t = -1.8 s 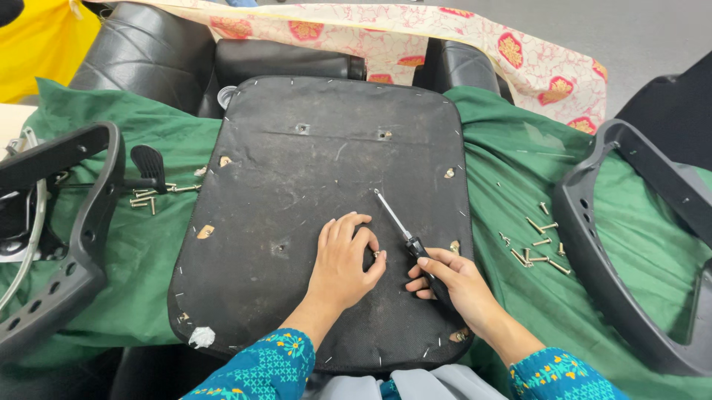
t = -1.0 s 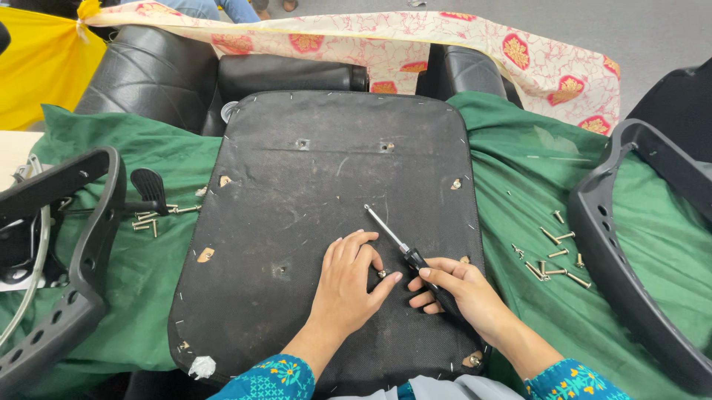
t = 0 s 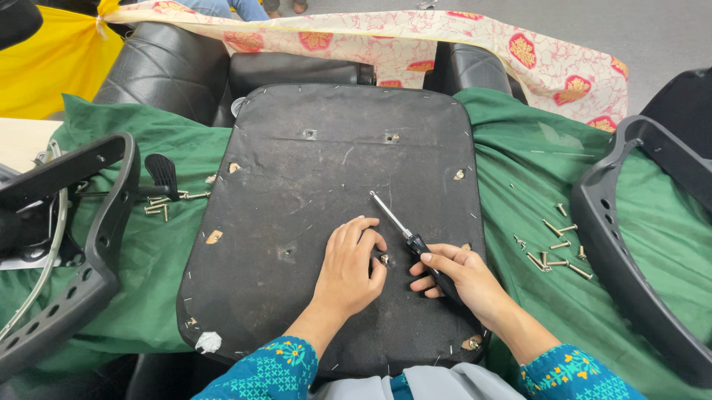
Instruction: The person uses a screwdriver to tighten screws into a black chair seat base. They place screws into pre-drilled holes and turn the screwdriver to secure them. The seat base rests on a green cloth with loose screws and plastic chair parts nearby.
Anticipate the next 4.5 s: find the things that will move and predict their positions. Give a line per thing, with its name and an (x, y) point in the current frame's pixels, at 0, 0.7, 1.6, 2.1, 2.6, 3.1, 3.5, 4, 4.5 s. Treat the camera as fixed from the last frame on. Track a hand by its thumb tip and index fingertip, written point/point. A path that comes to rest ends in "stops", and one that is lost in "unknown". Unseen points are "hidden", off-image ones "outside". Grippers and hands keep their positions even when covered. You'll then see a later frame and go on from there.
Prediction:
left hand: (374, 256)/(377, 244) (389, 261)/(383, 253) (389, 259)/(382, 252) (388, 259)/(381, 236) (386, 261)/(382, 253) (377, 256)/(382, 239) (393, 259)/(381, 251) (380, 265)/(387, 240) (387, 257)/(382, 249)

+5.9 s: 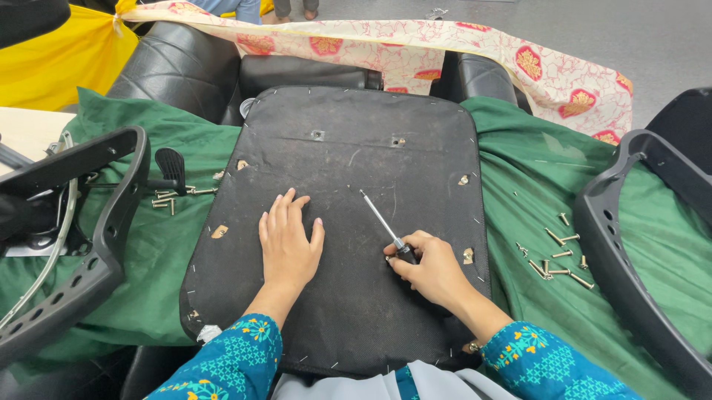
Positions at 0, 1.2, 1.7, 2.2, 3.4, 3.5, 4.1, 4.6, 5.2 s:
left hand: (318, 222)/(304, 198) (318, 222)/(304, 199) (318, 222)/(304, 200) (301, 217)/(271, 194) (289, 211)/(271, 194) stops

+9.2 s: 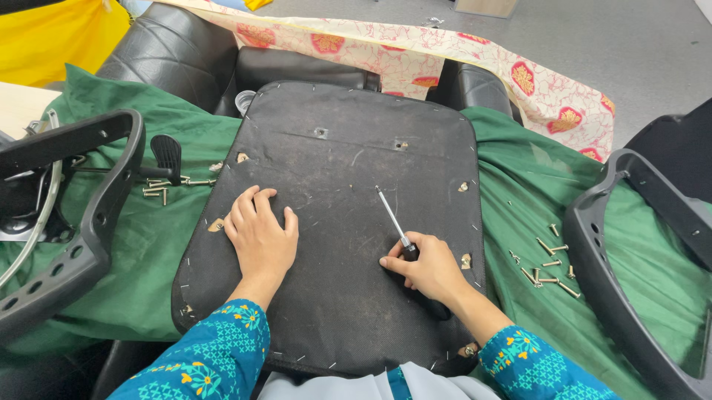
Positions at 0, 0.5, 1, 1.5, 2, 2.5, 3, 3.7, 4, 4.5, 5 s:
right hand: (383, 262)/(393, 261) (389, 260)/(389, 258) (390, 261)/(388, 256) (384, 260)/(395, 260) (389, 261)/(391, 259) (390, 261)/(388, 256) (387, 262)/(393, 257) (386, 262)/(397, 260) (393, 258)/(393, 256) (396, 255)/(392, 254) (393, 263)/(390, 258)

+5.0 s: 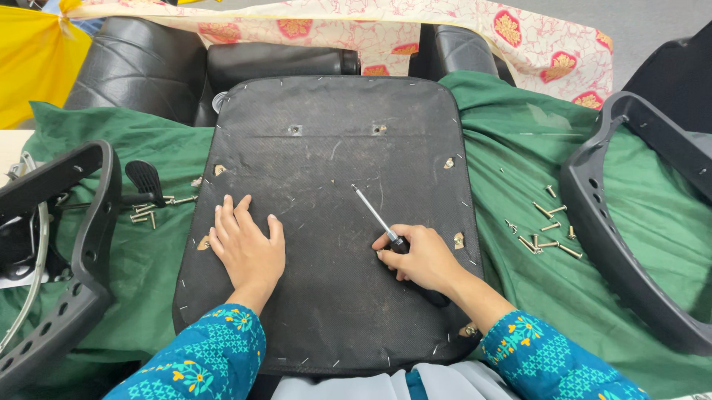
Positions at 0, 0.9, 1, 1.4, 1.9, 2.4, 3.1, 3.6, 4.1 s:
left hand: (271, 218)/(244, 197) (271, 215)/(245, 198) (271, 216)/(245, 198) (272, 217)/(245, 197) (273, 216)/(246, 198) (273, 217)/(246, 199) (275, 214)/(249, 195) (276, 215)/(249, 195) (285, 223)/(252, 198)

